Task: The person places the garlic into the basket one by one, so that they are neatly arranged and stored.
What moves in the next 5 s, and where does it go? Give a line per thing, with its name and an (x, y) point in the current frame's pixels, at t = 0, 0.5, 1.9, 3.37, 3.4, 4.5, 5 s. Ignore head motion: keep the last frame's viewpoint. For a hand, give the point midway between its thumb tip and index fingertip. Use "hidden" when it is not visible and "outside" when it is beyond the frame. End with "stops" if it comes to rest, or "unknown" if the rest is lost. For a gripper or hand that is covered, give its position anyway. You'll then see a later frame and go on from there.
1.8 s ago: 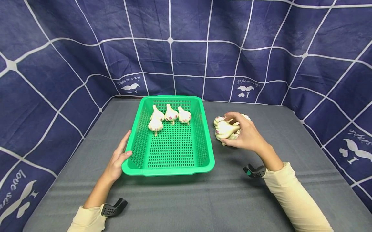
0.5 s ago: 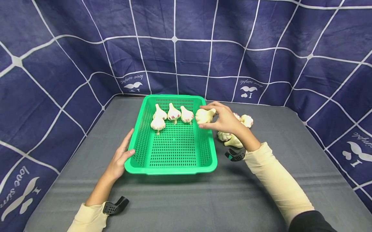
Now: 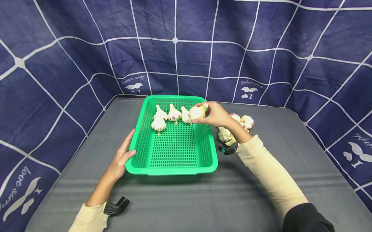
white garlic bulb: (197, 113) (192, 114) (172, 119) (171, 125) stops
right hand: (191, 114) (189, 115) (172, 123) (171, 128) (171, 128) (179, 126) (180, 123)

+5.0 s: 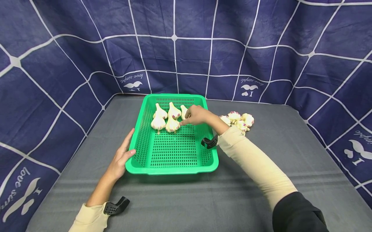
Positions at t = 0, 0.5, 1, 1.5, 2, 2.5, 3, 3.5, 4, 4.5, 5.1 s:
right hand: (180, 121) (185, 119) (192, 119) (203, 118) (214, 122) (227, 127) (235, 136) (235, 140) (235, 142) (240, 142) (242, 139)

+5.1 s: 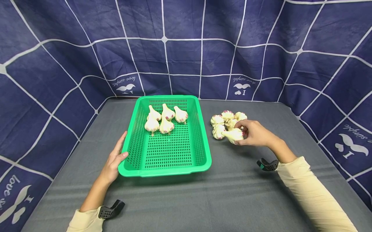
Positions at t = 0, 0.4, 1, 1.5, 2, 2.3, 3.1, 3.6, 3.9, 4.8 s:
white garlic bulb: (235, 135) (235, 132) (231, 126) (226, 123) (226, 121) (219, 118) (202, 112) (190, 114) (185, 115) (180, 124)
right hand: (235, 137) (236, 133) (230, 122) (224, 123) (218, 123) (212, 118) (195, 111) (184, 112) (180, 112) (175, 121)

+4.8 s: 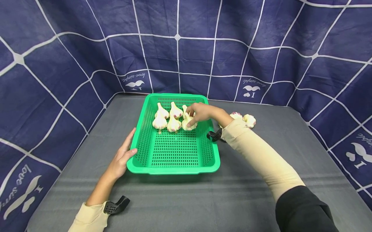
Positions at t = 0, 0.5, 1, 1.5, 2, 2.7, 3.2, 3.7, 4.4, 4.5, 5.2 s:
right hand: (184, 120) (185, 123) (186, 123) (186, 120) (189, 116) (204, 115) (216, 117) (226, 124) (229, 133) (229, 135) (226, 137)

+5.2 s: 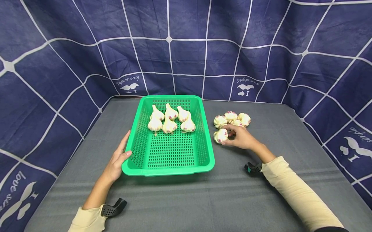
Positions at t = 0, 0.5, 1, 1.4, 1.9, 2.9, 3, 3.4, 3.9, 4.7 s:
white garlic bulb: (221, 136) (223, 134) (221, 128) (219, 124) (216, 119) (194, 117) (191, 118) (183, 118) (174, 118) (162, 126)
right hand: (221, 137) (222, 134) (218, 128) (215, 125) (212, 120) (190, 119) (187, 119) (178, 120) (169, 120) (156, 128)

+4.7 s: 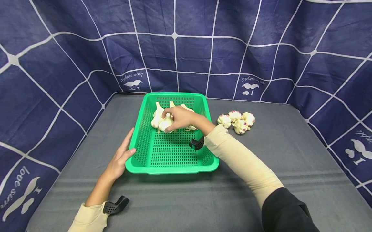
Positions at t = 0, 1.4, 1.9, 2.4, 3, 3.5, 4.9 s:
white garlic bulb: (166, 124) (156, 134) stops
right hand: (160, 126) (154, 135) (151, 127) (155, 122) (166, 120) (180, 118) (224, 117)

